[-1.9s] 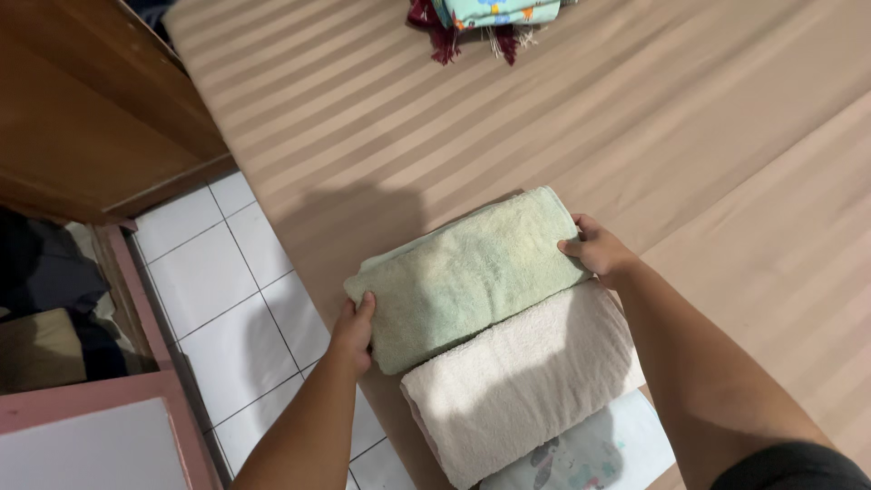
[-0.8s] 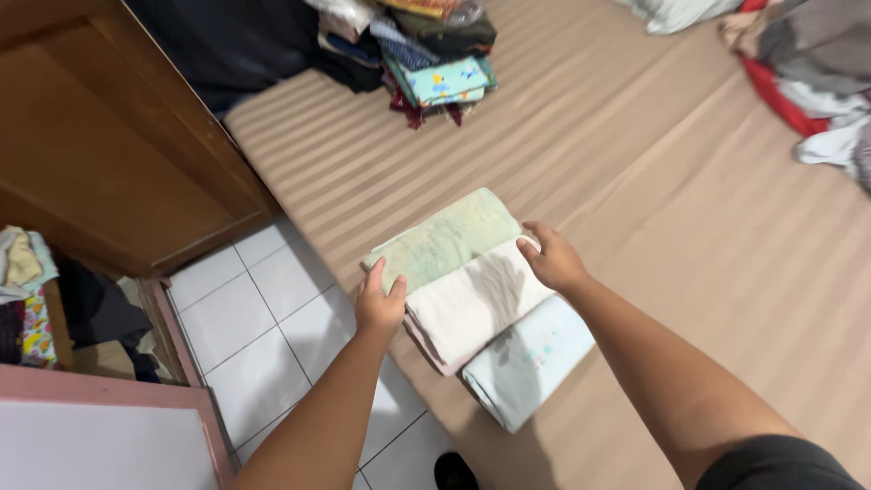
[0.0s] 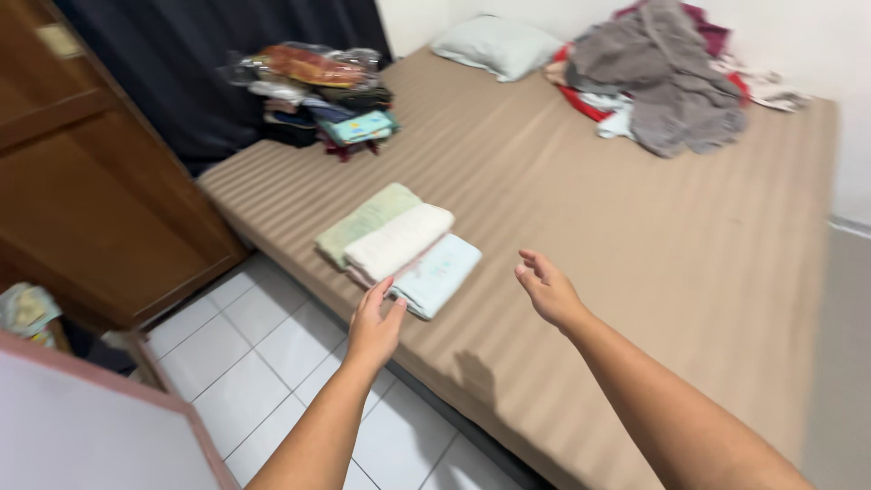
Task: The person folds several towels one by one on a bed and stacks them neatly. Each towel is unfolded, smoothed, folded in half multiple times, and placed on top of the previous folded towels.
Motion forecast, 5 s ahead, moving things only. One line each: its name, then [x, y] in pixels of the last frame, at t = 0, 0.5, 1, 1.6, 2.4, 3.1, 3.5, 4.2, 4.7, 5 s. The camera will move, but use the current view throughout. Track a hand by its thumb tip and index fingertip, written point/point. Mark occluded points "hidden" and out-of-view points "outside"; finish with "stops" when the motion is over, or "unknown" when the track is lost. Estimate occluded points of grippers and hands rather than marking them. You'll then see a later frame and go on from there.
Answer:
gray-brown towel with patterned border: [663, 79] [663, 79] [663, 79] [663, 79] [663, 79] [663, 79] [663, 79] [639, 97] [676, 71] [718, 90]
left hand: [402, 301]/[390, 278] [611, 351]/[590, 316] outside outside outside [855, 48]/[830, 41] [755, 33]/[734, 29] [686, 53]/[668, 54] [685, 58]/[662, 69] [725, 55]/[711, 63]
right hand: [519, 269]/[522, 252] [772, 361]/[761, 332] outside outside outside outside [771, 36]/[758, 34] [658, 55]/[656, 39] [693, 45]/[686, 41] [773, 36]/[765, 40]

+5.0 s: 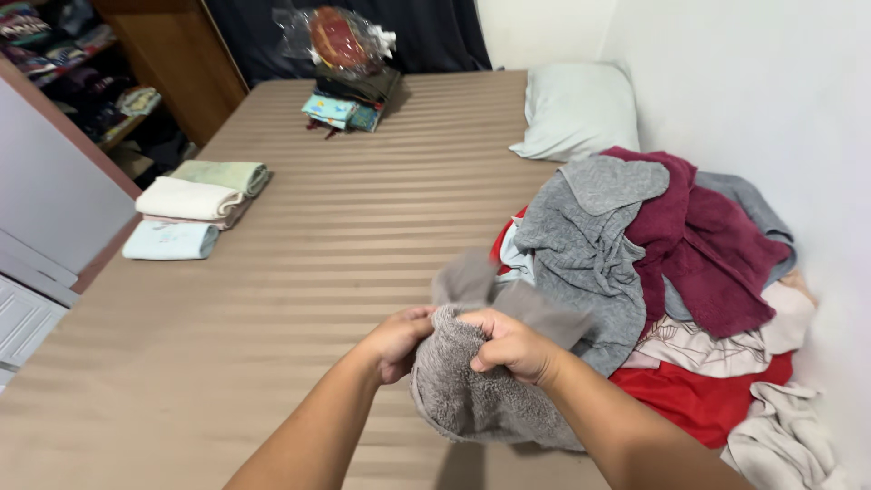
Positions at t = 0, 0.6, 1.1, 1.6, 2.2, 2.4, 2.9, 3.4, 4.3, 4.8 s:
gray-brown towel with patterned border: [490, 370] outside [289, 453] [222, 425] [256, 445] [255, 456] [249, 409] [244, 417] [218, 461] [244, 446]
left hand: [443, 315]/[457, 313] [209, 385]/[219, 376] outside outside [195, 375]/[213, 375] [193, 409]/[205, 391] [120, 330]/[128, 329] [120, 349]/[124, 348] [126, 356]/[148, 342] [42, 334]/[66, 328]
right hand: [479, 364]/[441, 349] outside/[235, 448] [368, 428]/[363, 401] [475, 342]/[479, 328] [211, 388]/[235, 342] [195, 405]/[207, 364] [259, 364]/[255, 353] [252, 366]/[249, 363] [225, 393]/[215, 393] [299, 339]/[309, 337]

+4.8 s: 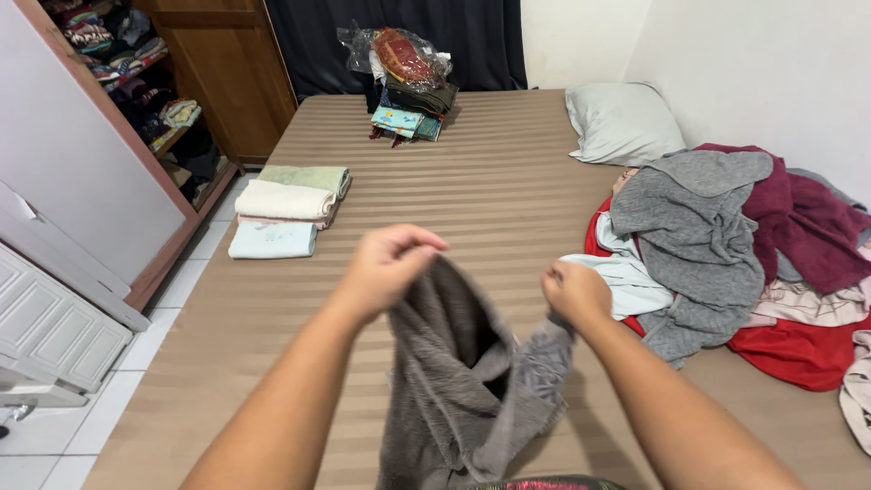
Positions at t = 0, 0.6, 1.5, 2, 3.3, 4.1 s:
gray-brown towel with patterned border: [463, 388] [460, 381] [449, 393] [441, 367] [461, 400] [537, 322]
left hand: [431, 252]/[441, 249] [436, 258]/[447, 255] [457, 284]/[455, 279] [416, 262]/[418, 262] [471, 303]/[475, 302] [317, 348]/[317, 340]
right hand: [539, 280]/[540, 280] [513, 299]/[517, 291] [471, 307]/[475, 309] [501, 262]/[503, 258] [480, 293]/[468, 284] [853, 102]/[834, 95]

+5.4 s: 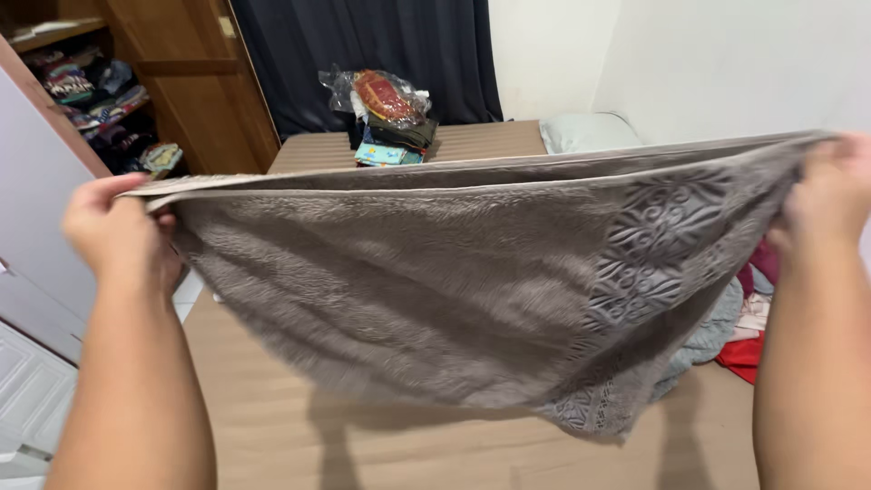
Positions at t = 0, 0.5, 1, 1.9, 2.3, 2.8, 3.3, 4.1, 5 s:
gray-brown towel with patterned border: [463, 286] [475, 392] [475, 415] [445, 390] [450, 343] [443, 366] [459, 332] [462, 319] [430, 247]
left hand: [138, 198]/[137, 181] [289, 299]/[287, 276] [451, 299]/[469, 280] [436, 237]/[437, 230] [286, 207]/[285, 208] [237, 286]/[230, 300] [235, 243]/[228, 248] [219, 227]/[221, 225] [112, 233]/[125, 227]
right hand: [816, 153]/[814, 135] [678, 236]/[668, 239] [515, 306]/[510, 305] [496, 320]/[495, 304] [592, 370]/[587, 365] [657, 299]/[658, 300] [682, 246]/[667, 235] [714, 230]/[702, 218] [740, 230]/[757, 214]

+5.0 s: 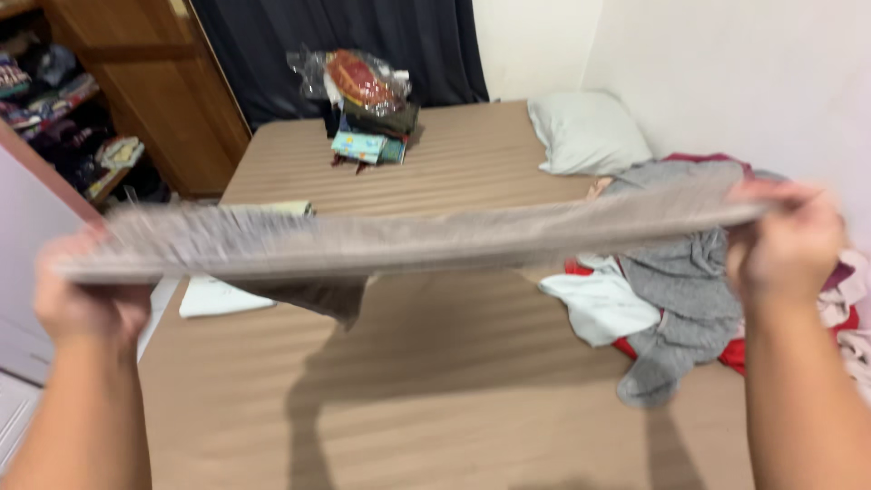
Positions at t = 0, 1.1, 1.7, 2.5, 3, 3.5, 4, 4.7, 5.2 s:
gray-brown towel with patterned border: [429, 245] [446, 349] [444, 255] [446, 394] [452, 388] [452, 388] [452, 388] [441, 356] [441, 357]
left hand: [82, 257]/[96, 249] [281, 217]/[275, 218] [190, 291]/[194, 289] outside outside [311, 431]/[304, 415] [322, 363]/[305, 344] stops
right hand: [753, 220]/[773, 204] [621, 193]/[609, 178] [702, 268]/[703, 253] outside outside/[591, 472] [431, 425]/[433, 397] [356, 373]/[355, 348] [322, 304]/[320, 290] [322, 293]/[322, 285]

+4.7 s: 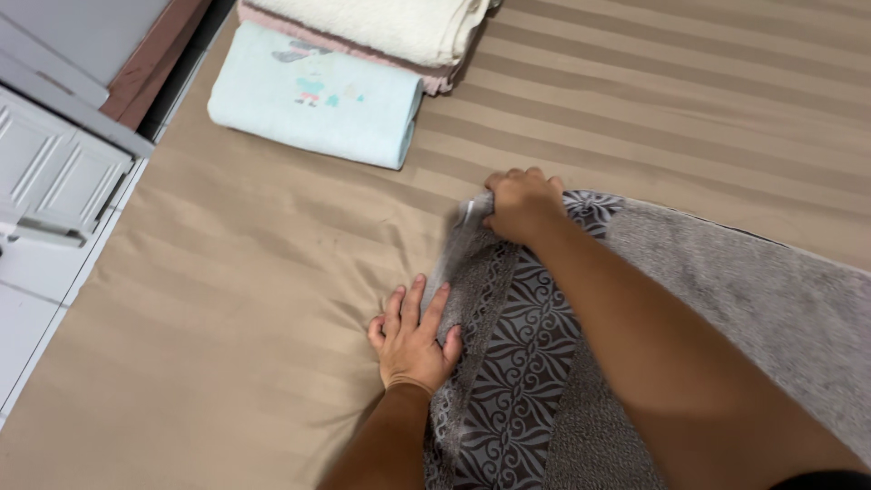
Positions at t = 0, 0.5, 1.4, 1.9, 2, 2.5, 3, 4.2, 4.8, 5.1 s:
gray-brown towel with patterned border: [640, 381] [638, 380] [631, 471] [631, 471] [631, 471] [631, 471] [622, 459] [657, 379] [652, 364] [672, 367]
left hand: [454, 330]/[445, 287] [453, 333]/[443, 289] [442, 344]/[423, 289] outside outside outside outside [457, 165]/[457, 170] [458, 147]/[437, 133] [573, 277]/[569, 225]
right hand: [487, 226]/[490, 192] [490, 201]/[495, 182] outside outside outside outside outside outside outside outside

